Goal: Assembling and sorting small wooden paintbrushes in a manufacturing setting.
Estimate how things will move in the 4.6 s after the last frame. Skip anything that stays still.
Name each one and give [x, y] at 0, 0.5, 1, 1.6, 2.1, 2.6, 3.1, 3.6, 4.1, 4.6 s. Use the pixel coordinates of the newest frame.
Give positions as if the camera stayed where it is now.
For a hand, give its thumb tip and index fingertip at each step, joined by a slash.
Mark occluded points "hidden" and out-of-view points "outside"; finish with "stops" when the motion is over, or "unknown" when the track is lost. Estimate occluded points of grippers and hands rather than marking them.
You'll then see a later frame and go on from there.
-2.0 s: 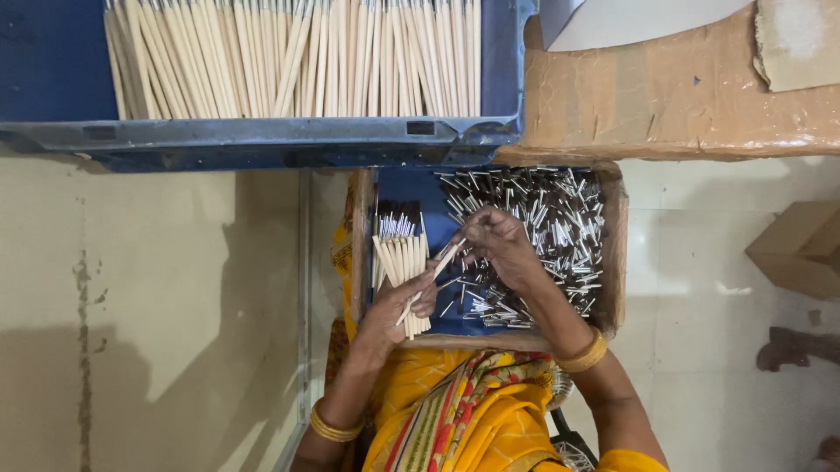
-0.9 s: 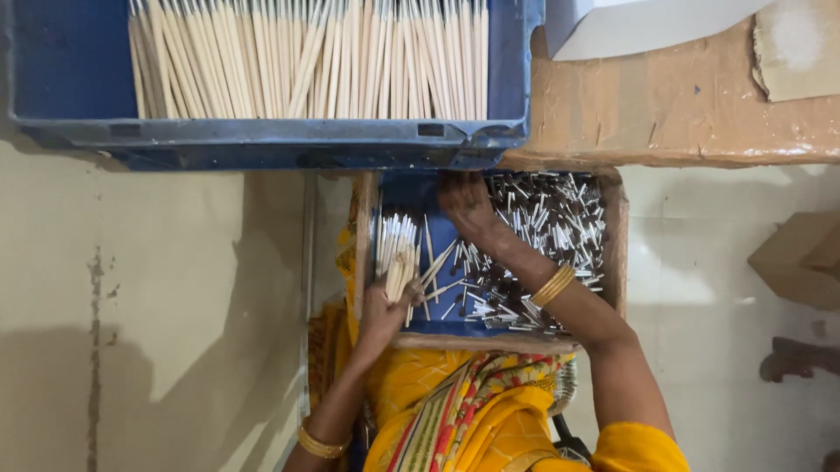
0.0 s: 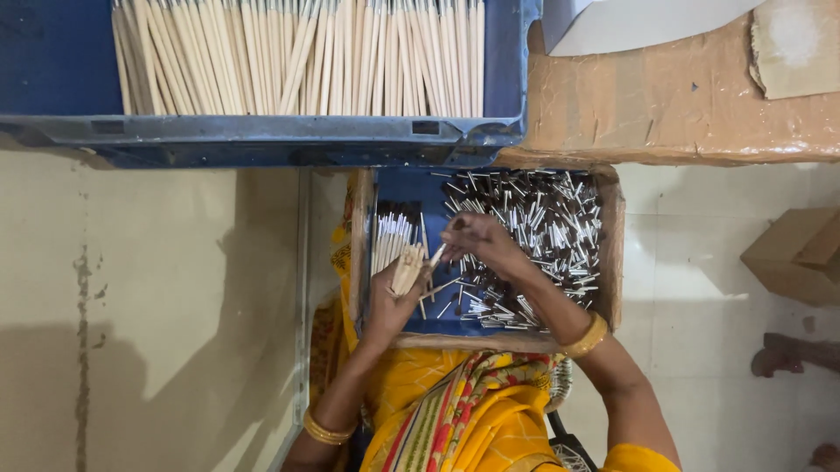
bundle of bare wooden handles: [408, 269] [383, 271] [394, 271] [387, 314] [394, 295] [399, 280] [403, 269] [405, 273] [419, 278] [384, 265]
left hand: [425, 275]/[427, 270] [407, 276]/[412, 277] [424, 277]/[430, 266] [441, 319]/[454, 308] outside/[397, 466] outside/[353, 459] [422, 272]/[428, 262] [434, 279]/[436, 271] [413, 291]/[414, 268] [412, 271]/[405, 254]
right hand: [446, 233]/[446, 239] [432, 190]/[435, 181] [447, 237]/[445, 242] [433, 286]/[418, 267] [461, 232]/[450, 221] [461, 226]/[454, 204] [470, 223]/[469, 217] [472, 230]/[465, 230] [445, 246]/[447, 257] [447, 216]/[449, 205]

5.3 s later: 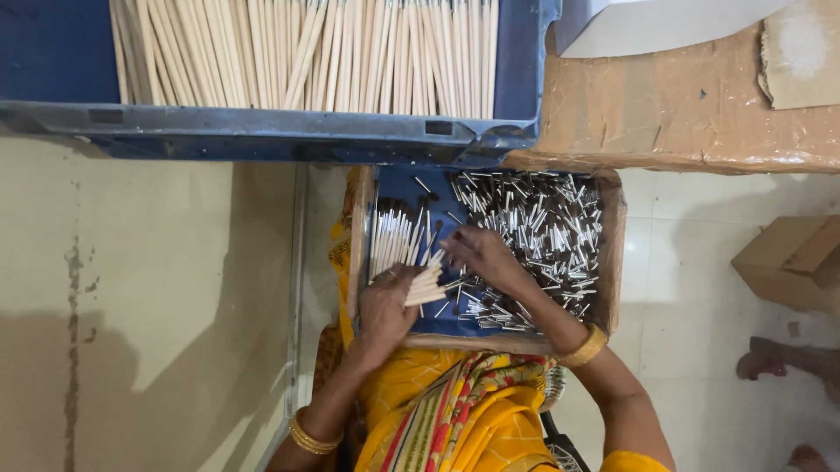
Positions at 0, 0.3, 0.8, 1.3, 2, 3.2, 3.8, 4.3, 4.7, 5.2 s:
bundle of bare wooden handles: [423, 286] [401, 275] [398, 271] [420, 284] [392, 266] [397, 266] [416, 279] [397, 273] [403, 272] [406, 270]
left hand: [416, 287]/[420, 270] [409, 289]/[409, 275] [426, 276]/[435, 265] [414, 288]/[418, 265] [418, 268]/[428, 256] [422, 267]/[433, 254] [411, 287]/[410, 278] [410, 268]/[432, 268] [438, 285]/[436, 278] [418, 281]/[416, 273]
right hand: [444, 246]/[444, 251] [456, 221]/[455, 210] [462, 235]/[460, 237] [434, 239]/[434, 244] [458, 218]/[454, 220] [461, 216]/[459, 216] [441, 230]/[437, 233] [465, 220]/[460, 217] [466, 239]/[463, 240] [458, 215]/[461, 206]

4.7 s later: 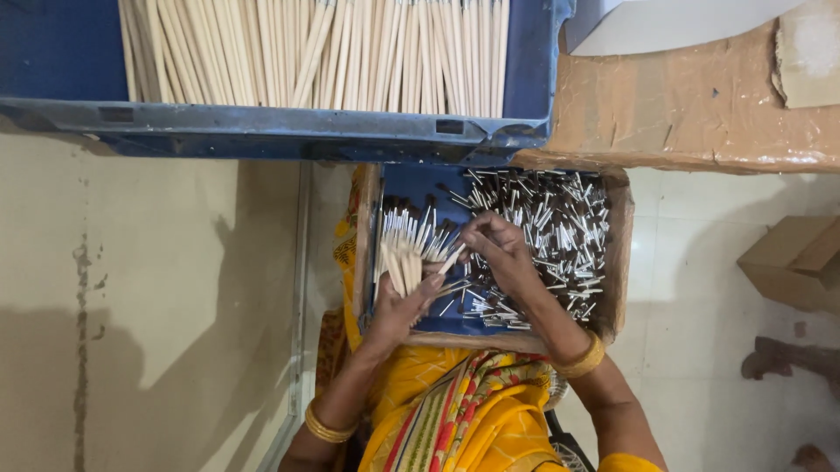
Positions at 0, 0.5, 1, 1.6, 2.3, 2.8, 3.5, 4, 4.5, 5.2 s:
bundle of bare wooden handles: [403, 269] [405, 266] [397, 271] [398, 260] [412, 257] [399, 263] [420, 281] [387, 270] [415, 274] [390, 269]
left hand: [438, 281]/[436, 274] [418, 278]/[416, 269] [411, 271]/[419, 258] [420, 257]/[425, 246] [413, 263]/[413, 244] [424, 269]/[429, 254] [402, 288]/[413, 258] [406, 280]/[413, 275] [427, 276]/[431, 265] [409, 271]/[411, 248]
right hand: [466, 236]/[463, 236] [458, 212]/[461, 203] [468, 198]/[468, 190] [471, 206]/[472, 202] [445, 236]/[451, 225] [464, 215]/[462, 212] [431, 220]/[433, 213] [442, 218]/[442, 213] [447, 240]/[449, 242] [460, 193]/[465, 181]

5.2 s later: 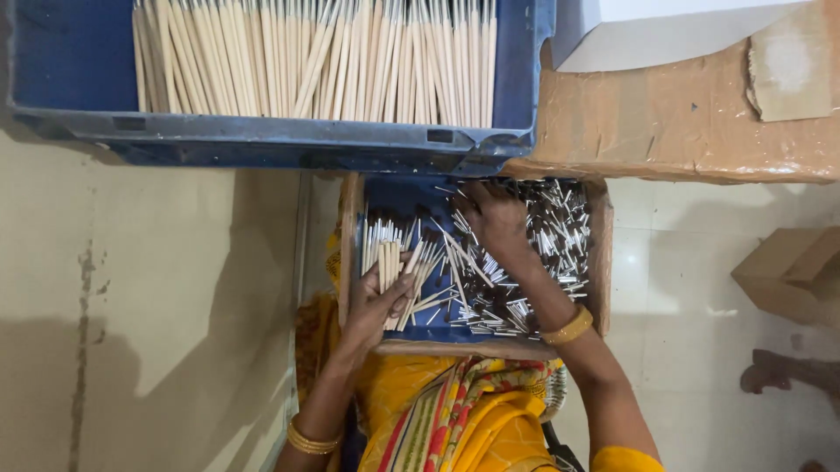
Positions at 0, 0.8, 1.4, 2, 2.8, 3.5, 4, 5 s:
bundle of bare wooden handles: [390, 274] [412, 282] [394, 268] [393, 279] [402, 269] [420, 272] [399, 273] [410, 270]
left hand: [409, 276]/[411, 254] [405, 285]/[406, 264] [415, 276]/[426, 267] [397, 290]/[390, 276] [419, 274]/[428, 263] [433, 277]/[437, 264] [411, 290]/[412, 284] [425, 277]/[432, 275]
right hand: [458, 200]/[464, 189] [444, 231]/[442, 233] [451, 222]/[447, 224] [447, 223]/[455, 225] [474, 204]/[474, 199] [462, 236]/[462, 241] [458, 222]/[455, 212] [464, 238]/[462, 238]

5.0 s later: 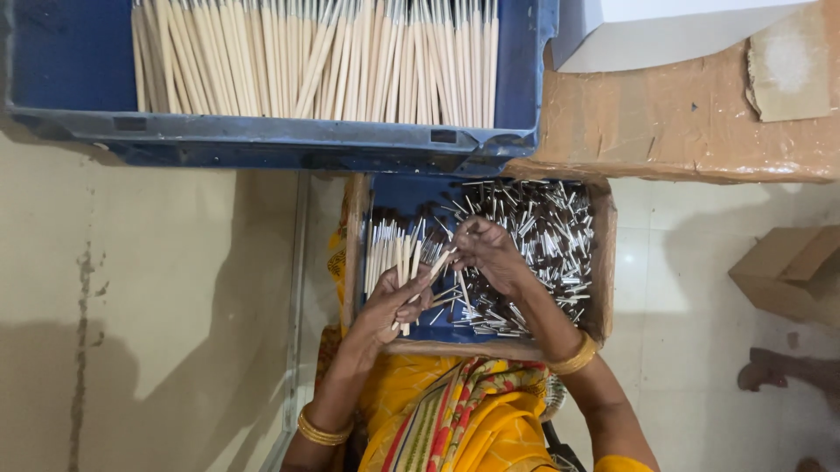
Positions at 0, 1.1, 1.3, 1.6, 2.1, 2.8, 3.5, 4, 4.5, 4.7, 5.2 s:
left hand: [421, 275]/[429, 274] [411, 281]/[415, 259] [415, 275]/[427, 265] [426, 282]/[430, 269] [406, 284]/[410, 283] [423, 279]/[432, 274] [405, 295]/[408, 290] [425, 274]/[437, 265] [431, 281]/[440, 272] [434, 277]/[441, 271] [403, 283]/[409, 269]
right hand: [460, 236]/[458, 236] [445, 217]/[445, 212] [453, 227]/[450, 229] [448, 243]/[450, 244] [450, 202]/[451, 193] [458, 242]/[459, 244] [465, 210]/[461, 195] [466, 231]/[462, 232] [469, 240]/[466, 242] [462, 246]/[461, 248] [463, 213]/[451, 184]

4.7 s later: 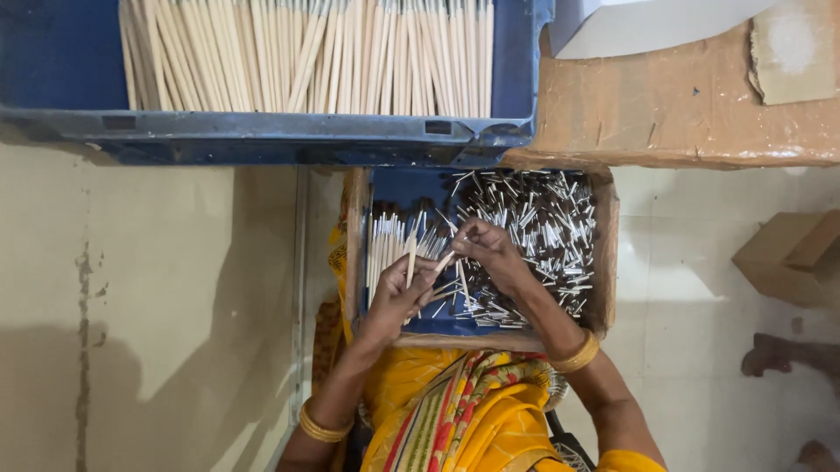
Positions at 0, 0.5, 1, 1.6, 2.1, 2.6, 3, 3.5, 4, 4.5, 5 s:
bunch of assembled paintbrushes: [392, 245] [392, 245] [392, 245] [392, 245] [409, 257] [409, 255] [417, 240] [434, 284] [432, 305] [438, 263] [382, 339]
left hand: [430, 275]/[437, 269] [400, 282]/[406, 268] [415, 275]/[427, 261] [423, 279]/[428, 273] [438, 301]/[391, 235] [410, 290]/[379, 228] [398, 260]/[378, 212] [434, 297]/[433, 272] [439, 291]/[425, 248] [441, 263]/[430, 242] [430, 278]/[416, 249]
right hand: [457, 244]/[456, 245] [458, 211]/[445, 182] [462, 225]/[459, 212] [441, 246]/[440, 248] [447, 266]/[470, 239] [446, 266]/[455, 232] [461, 252]/[459, 243] [446, 283]/[444, 256] [423, 298]/[424, 236] [430, 271]/[426, 246] [451, 306]/[439, 238]

